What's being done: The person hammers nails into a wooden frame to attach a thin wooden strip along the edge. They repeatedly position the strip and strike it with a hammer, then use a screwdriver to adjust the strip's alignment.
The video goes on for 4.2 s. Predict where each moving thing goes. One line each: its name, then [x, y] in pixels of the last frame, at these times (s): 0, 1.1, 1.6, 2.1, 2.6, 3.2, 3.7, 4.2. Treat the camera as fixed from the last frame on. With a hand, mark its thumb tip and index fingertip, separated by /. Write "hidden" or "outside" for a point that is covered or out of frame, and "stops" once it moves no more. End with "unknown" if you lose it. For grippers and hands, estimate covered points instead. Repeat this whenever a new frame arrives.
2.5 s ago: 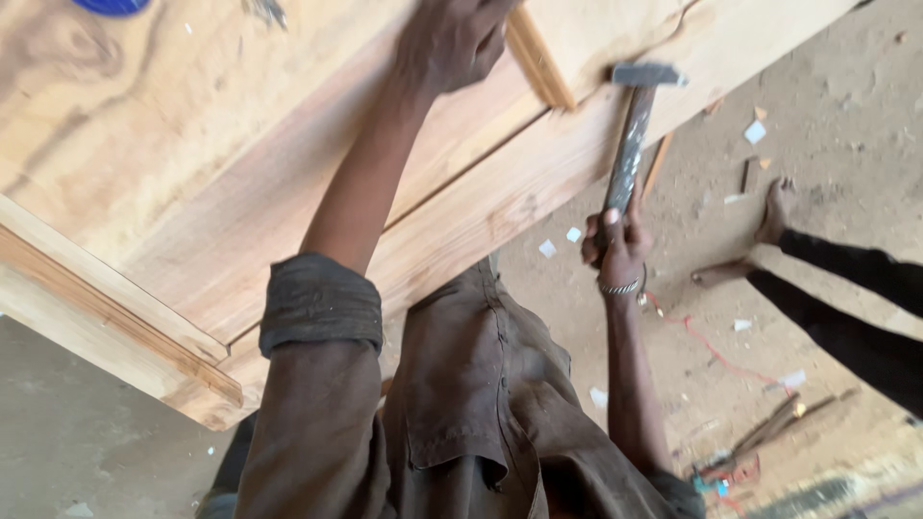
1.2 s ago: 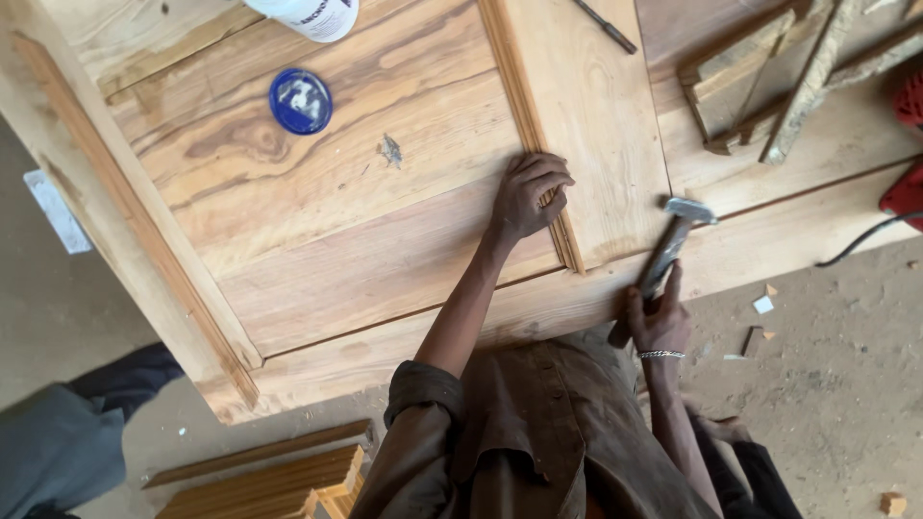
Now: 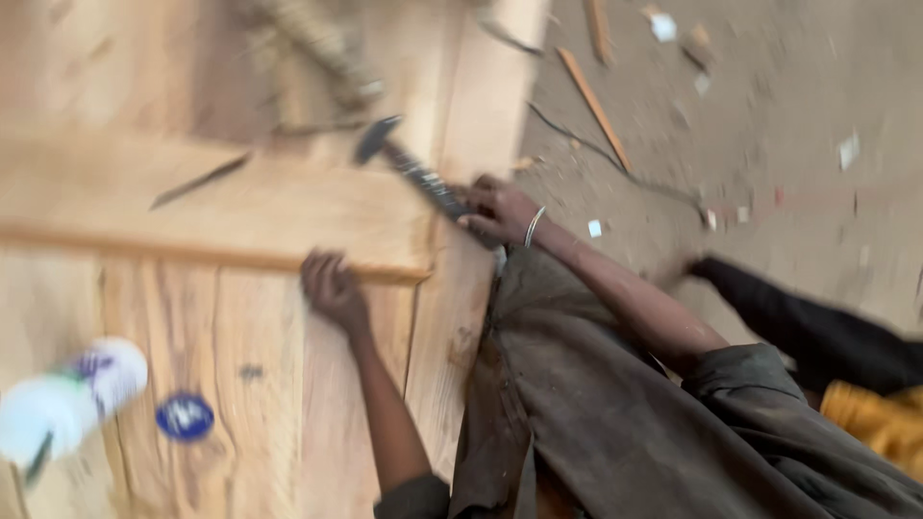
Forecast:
metal-handled hammer: [421, 177] hidden hidden hidden [416, 196] stops
thin orange hand saw: hidden hidden hidden hidden [750, 51] [548, 209] [438, 226] [434, 239]
left hand: [340, 259]/[338, 256] [570, 4]/[553, 18] unknown
right hand: [462, 221]/[451, 186] [671, 104]/[669, 85] [635, 134]/[632, 127] [641, 112]/[635, 101] [797, 47]/[794, 21] [649, 180]/[612, 172] [503, 225]/[476, 222] [498, 238]/[469, 232]

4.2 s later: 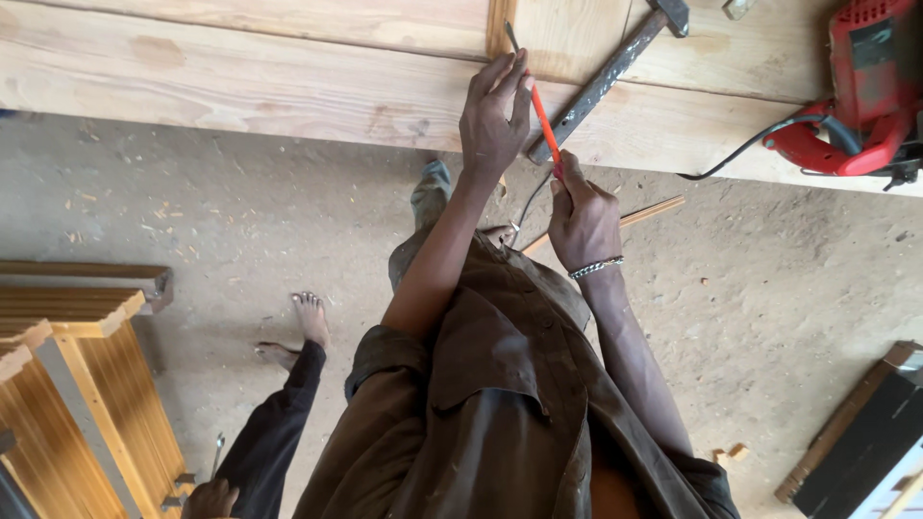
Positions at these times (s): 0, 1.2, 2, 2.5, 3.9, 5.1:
thin orange hand saw: [539, 110] [556, 132] [534, 108] [525, 111] [508, 139] [503, 128]
left hand: [530, 81]/[525, 50] [556, 114]/[561, 97] [544, 179]/[554, 157] [546, 166]/[556, 144] [560, 164]/[547, 165] [553, 152]/[518, 157]
right hand: [559, 183]/[564, 152] [577, 175]/[581, 152] [565, 183]/[564, 152] [545, 192]/[540, 176] [521, 205]/[505, 210] [510, 174]/[512, 181]

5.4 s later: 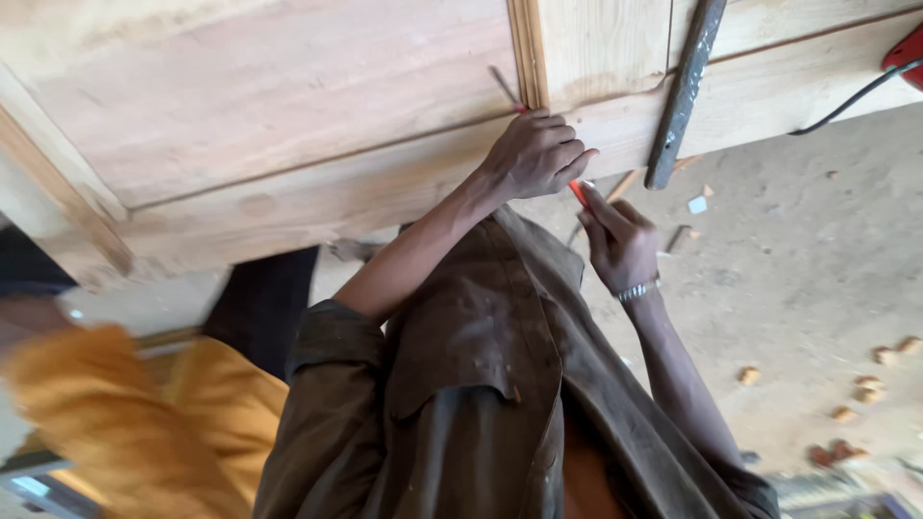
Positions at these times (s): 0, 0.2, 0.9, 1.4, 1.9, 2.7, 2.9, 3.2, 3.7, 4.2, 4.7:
thin orange hand saw: [554, 156] [595, 170] [679, 38] outside outside outside outside outside outside [693, 16] [683, 21]
left hand: [593, 150]/[564, 163] [632, 158]/[604, 172] [694, 19]/[663, 47] outside outside outside outside outside outside/[680, 1] [742, 17]/[680, 30] [730, 29]/[683, 23]
right hand: [583, 210]/[586, 186] [620, 228]/[625, 199] [740, 42]/[735, 24] outside outside outside outside outside outside [804, 0]/[736, 2] [782, 29]/[714, 10]

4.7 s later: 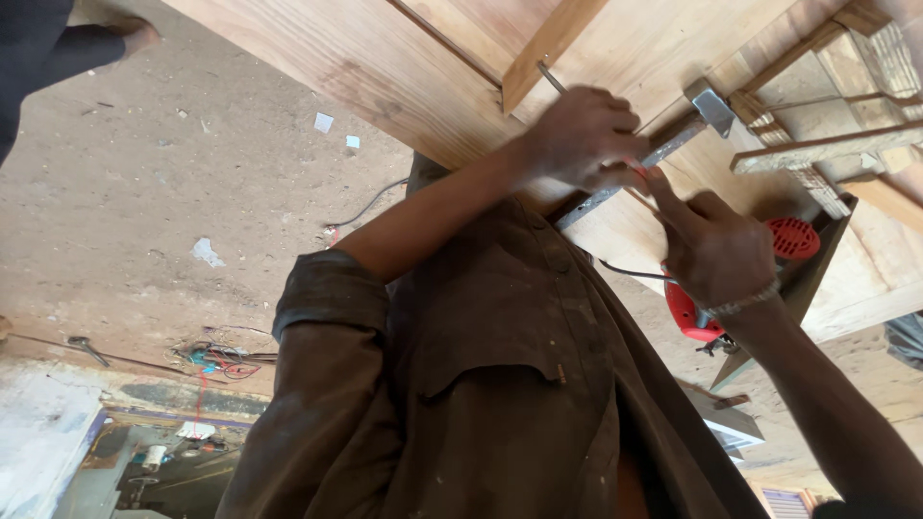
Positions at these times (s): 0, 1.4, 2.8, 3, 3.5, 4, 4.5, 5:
thin orange hand saw: [629, 159] [604, 189] [674, 111] [677, 103] [683, 91] [682, 88] [682, 88] [666, 104]
left hand: [641, 191]/[625, 156] [624, 224]/[590, 185] [705, 141]/[684, 78] [732, 125]/outside [662, 32]/outside [660, 24]/outside [657, 36]/outside [563, 58]/outside
right hand: [659, 222]/[649, 176] [628, 244]/[628, 207] [741, 133]/[749, 114] [733, 113]/[768, 114] [753, 97]/[787, 108] [747, 85]/[767, 87] [743, 94]/[773, 107] [728, 189]/[715, 181]

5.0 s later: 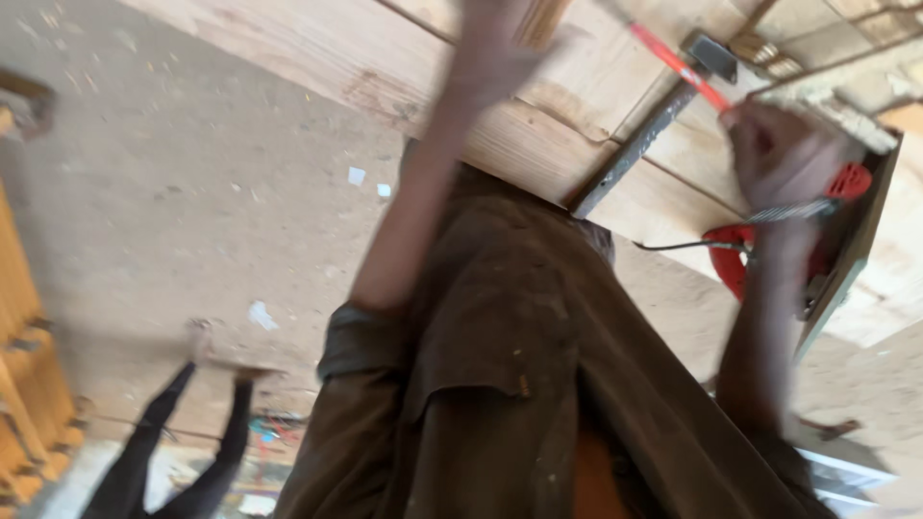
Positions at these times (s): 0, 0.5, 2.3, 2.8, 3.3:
metal-handled hammer: [648, 133] [648, 133] [407, 67] [424, 154] [476, 193]
thin orange hand saw: [672, 62] [663, 113] hidden hidden hidden
left hand: [570, 44]/outside outside unknown
right hand: [750, 125]/[736, 121] [569, 170]/[612, 166] [385, 69]/[399, 53] [392, 164]/[421, 182] [459, 235]/[503, 240]

